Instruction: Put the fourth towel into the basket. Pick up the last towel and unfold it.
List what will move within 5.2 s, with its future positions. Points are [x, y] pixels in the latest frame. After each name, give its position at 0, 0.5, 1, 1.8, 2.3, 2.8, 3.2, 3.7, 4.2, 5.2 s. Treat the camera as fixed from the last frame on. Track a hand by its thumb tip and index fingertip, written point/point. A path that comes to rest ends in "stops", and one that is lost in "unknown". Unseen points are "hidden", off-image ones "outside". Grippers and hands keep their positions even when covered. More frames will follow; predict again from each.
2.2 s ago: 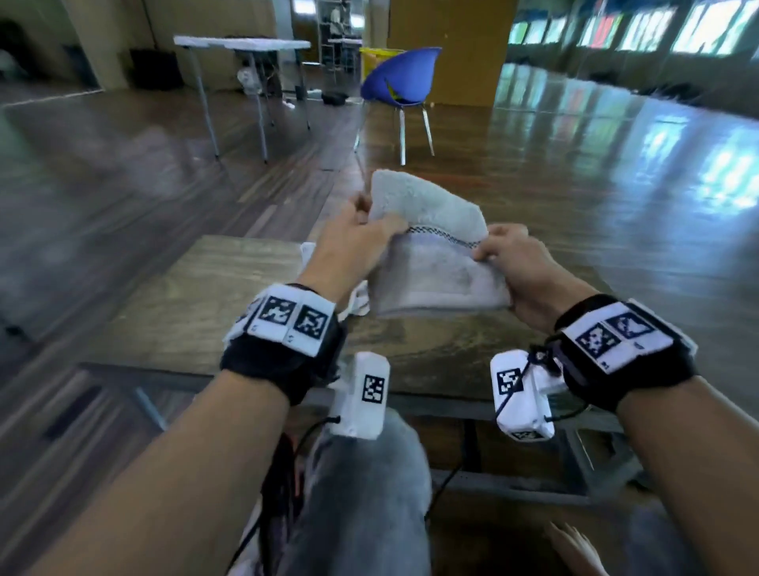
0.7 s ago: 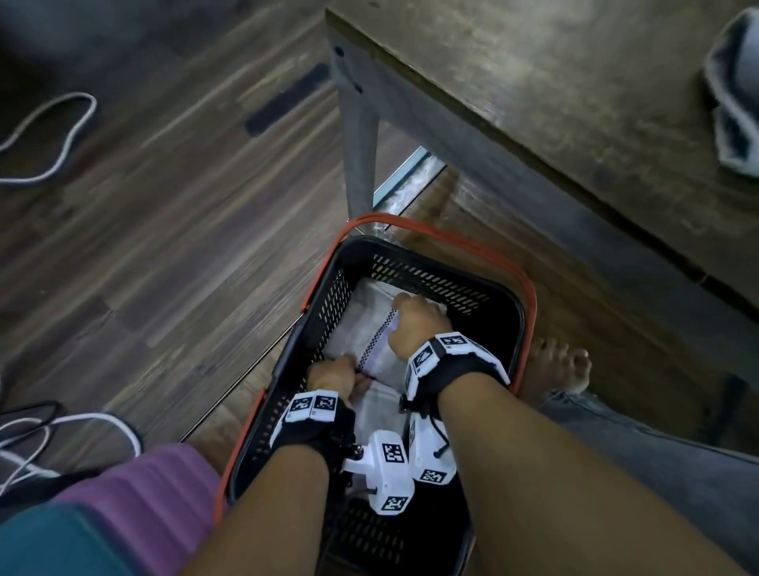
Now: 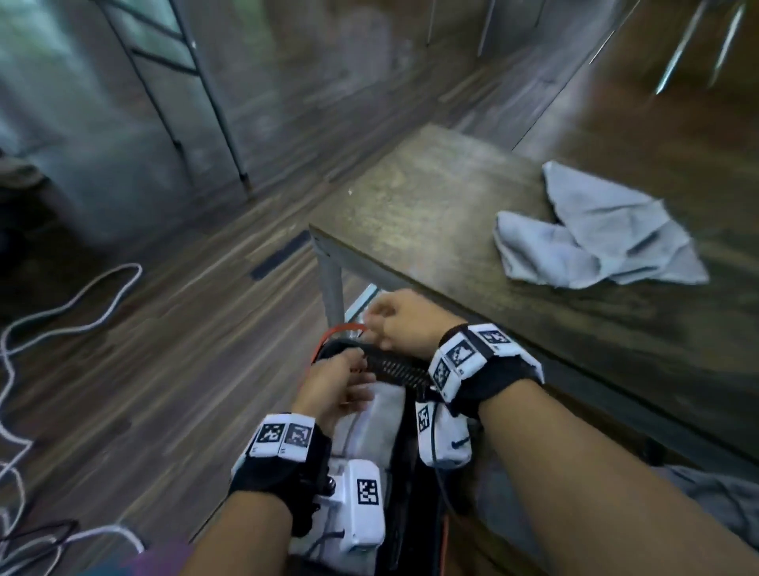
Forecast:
pale grey towel with checkered stripe: [602, 235] [602, 235] [574, 229] outside outside [756, 315] [696, 280] outside [688, 354] outside
left hand: [363, 352]/[367, 365] [758, 116]/[735, 146] [657, 289]/[653, 291] outside outside outside outside outside [726, 291]/[693, 297] outside

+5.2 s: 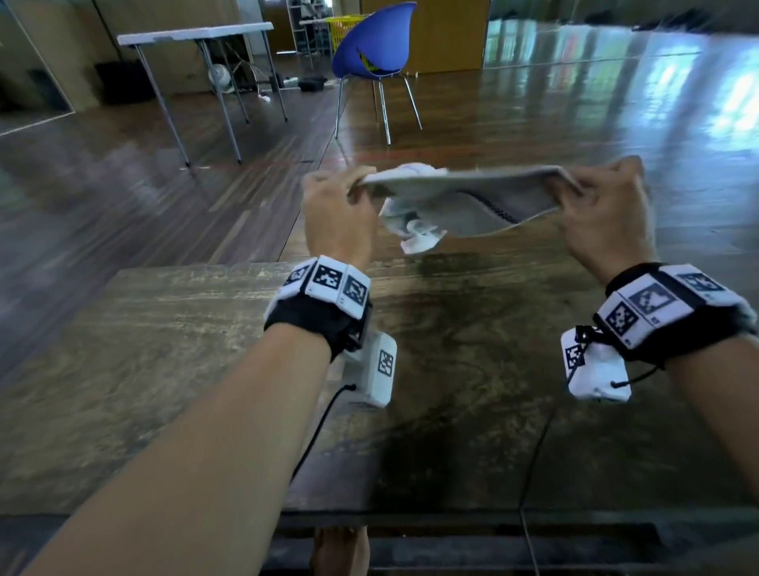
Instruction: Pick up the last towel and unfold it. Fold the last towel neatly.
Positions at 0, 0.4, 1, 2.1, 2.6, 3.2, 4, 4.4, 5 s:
pale grey towel with checkered stripe: [457, 202] [448, 224] [460, 180] [495, 347] [500, 418] [503, 383] [498, 361] [502, 367] [498, 398]
left hand: [366, 181]/[373, 167] [361, 209]/[372, 200] [368, 144]/[381, 142] [385, 357]/[366, 374] [377, 379]/[350, 402] [383, 322]/[368, 346] [383, 289]/[377, 308] [373, 280]/[381, 279] [371, 332]/[376, 341]
right hand: [549, 179]/[547, 172] [531, 200]/[519, 193] [578, 138]/[577, 112] [646, 367]/[656, 395] [627, 400]/[636, 430] [611, 315]/[616, 326] [598, 281]/[591, 273] [665, 280]/[653, 278] [608, 451]/[584, 382]

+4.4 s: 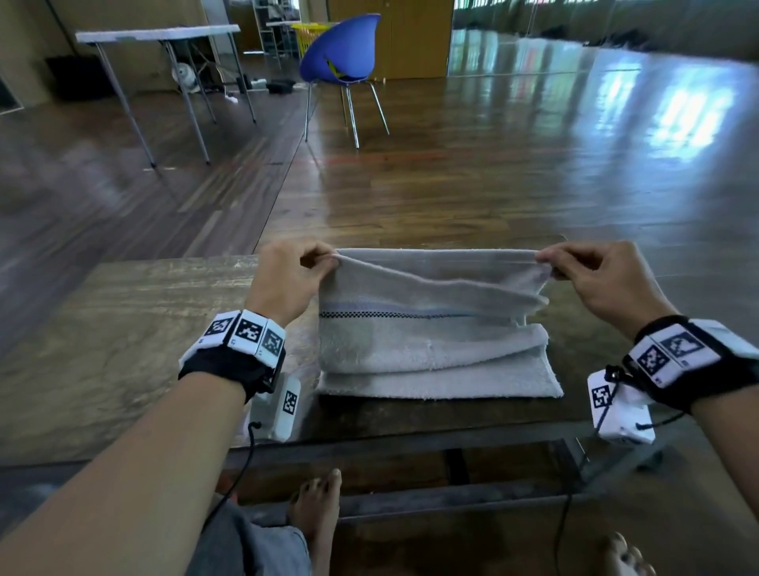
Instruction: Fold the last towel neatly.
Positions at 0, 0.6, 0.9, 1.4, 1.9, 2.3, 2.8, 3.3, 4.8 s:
pale grey towel with checkered stripe: [434, 323] [435, 351] [434, 352] [438, 342] [443, 348] [454, 244] [456, 310] [457, 326] [441, 313]
left hand: [334, 259]/[340, 258] [334, 304]/[339, 312] [334, 306]/[340, 314] [336, 299]/[334, 297] [349, 309]/[340, 313] [357, 174]/[354, 180] [359, 350]/[352, 343] [366, 296]/[358, 302] [356, 321]/[334, 331]
right hand: [546, 253]/[538, 252] [514, 384]/[500, 336] [517, 359]/[509, 343] [543, 295]/[537, 283] [548, 304]/[545, 308] [574, 173]/[586, 172] [576, 343]/[574, 345] [549, 294]/[549, 298] [541, 331]/[554, 344]

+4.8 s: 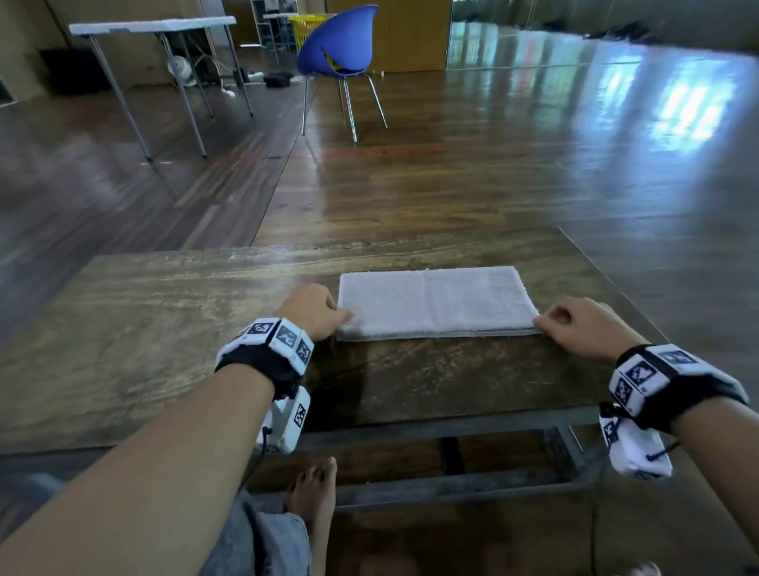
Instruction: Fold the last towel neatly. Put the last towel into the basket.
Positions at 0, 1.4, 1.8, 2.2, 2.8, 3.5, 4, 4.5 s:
pale grey towel with checkered stripe: [434, 303] [468, 312] [502, 317] [494, 318] [492, 318] [369, 260] outside outside
left hand: [350, 311]/[328, 321] [464, 277]/[452, 255] [490, 340]/[481, 312] [499, 315]/[491, 298] [467, 312]/[432, 301] [338, 227]/[344, 234] outside outside
right hand: [534, 321]/[547, 334] [496, 254]/[470, 292] [525, 312]/[522, 315] [509, 325]/[506, 300] [504, 341]/[501, 308] [405, 243]/[434, 202] outside outside

